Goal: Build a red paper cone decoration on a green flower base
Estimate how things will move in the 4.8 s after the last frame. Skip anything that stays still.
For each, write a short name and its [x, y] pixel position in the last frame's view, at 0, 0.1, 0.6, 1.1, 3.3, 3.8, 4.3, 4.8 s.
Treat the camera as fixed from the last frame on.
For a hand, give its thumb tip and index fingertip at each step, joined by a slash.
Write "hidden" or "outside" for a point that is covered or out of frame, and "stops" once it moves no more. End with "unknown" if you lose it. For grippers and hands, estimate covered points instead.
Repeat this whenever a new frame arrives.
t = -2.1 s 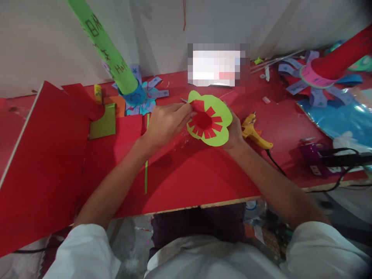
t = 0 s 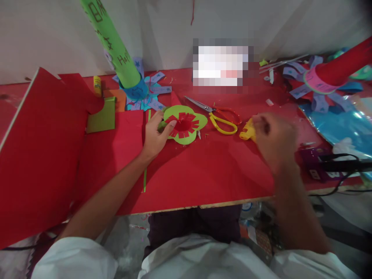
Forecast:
yellow hot glue gun: [249, 130] [249, 130] [249, 130] [241, 110] [219, 117] stops
left hand: [176, 122]/[173, 122] [175, 122]/[173, 121] [170, 118]/[168, 126] [173, 121]/[171, 125] [148, 107]/[154, 117] [148, 109]/[150, 119] [165, 120]/[161, 110] [175, 127]/[168, 112]
right hand: [252, 120]/[250, 124] [269, 123]/[268, 125] [257, 142]/[259, 132] [233, 123]/[237, 116] [205, 125]/[206, 123] stops

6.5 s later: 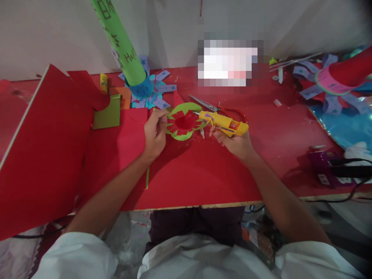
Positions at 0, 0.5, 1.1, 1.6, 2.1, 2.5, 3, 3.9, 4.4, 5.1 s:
left hand: [166, 118]/[172, 116] [164, 117]/[170, 116] [164, 118]/[170, 115] [164, 117]/[170, 115] [164, 118]/[170, 114] [166, 118]/[171, 115] [166, 118]/[171, 114] [161, 115]/[166, 113] [160, 113]/[164, 115] [158, 113]/[163, 115]

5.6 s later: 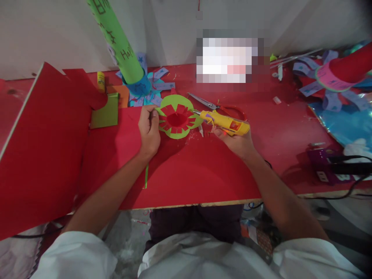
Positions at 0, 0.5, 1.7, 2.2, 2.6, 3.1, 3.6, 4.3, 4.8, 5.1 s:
red paper cone with green flower base: [177, 118] [179, 118] [178, 118] [179, 117] [178, 117] [177, 118] [182, 118] [190, 115] [193, 114] [193, 114]
yellow hot glue gun: [226, 122] [219, 123] [215, 124] [230, 116] [224, 119] [224, 120] [214, 129] [211, 130] [209, 132] [209, 133]
left hand: [156, 110]/[160, 114] [158, 111]/[162, 113] [158, 111]/[162, 114] [158, 111]/[161, 114] [156, 111]/[159, 114] [156, 110]/[160, 113] [161, 112]/[165, 112] [177, 124]/[178, 112] [182, 129]/[177, 115] [182, 129]/[179, 117]
right hand: [212, 130]/[213, 126] [207, 133]/[210, 129] [205, 132]/[211, 131] [215, 123]/[216, 121] [212, 128]/[213, 121] [213, 129]/[214, 122] [205, 138]/[207, 135] [202, 139]/[206, 137] [200, 142]/[204, 135] [199, 143]/[203, 136]

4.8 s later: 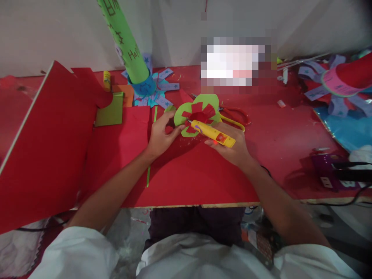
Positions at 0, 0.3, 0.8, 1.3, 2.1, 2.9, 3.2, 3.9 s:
left hand: [185, 129]/[181, 115] [186, 129]/[183, 118] [185, 127]/[182, 119] [183, 126]/[182, 121] [180, 124]/[183, 119] [178, 123]/[180, 118] [178, 122]/[178, 122] [178, 122]/[177, 125]
right hand: [204, 143]/[207, 136] [202, 144]/[207, 137] [203, 143]/[209, 139] [204, 144]/[219, 143] [203, 144]/[215, 142] [203, 143]/[209, 139] [201, 143]/[206, 138] [200, 145]/[205, 138]

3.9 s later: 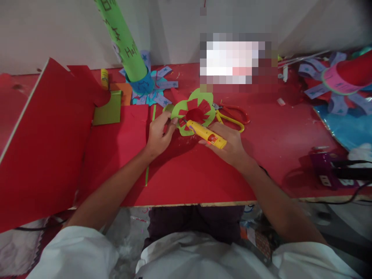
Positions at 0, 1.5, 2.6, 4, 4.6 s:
yellow hot glue gun: [207, 134] hidden [222, 121] [214, 125] [214, 124]
left hand: [177, 121]/[176, 124] [177, 122]/[181, 118] [177, 122]/[181, 118] [177, 123]/[182, 113] [177, 123]/[182, 112]

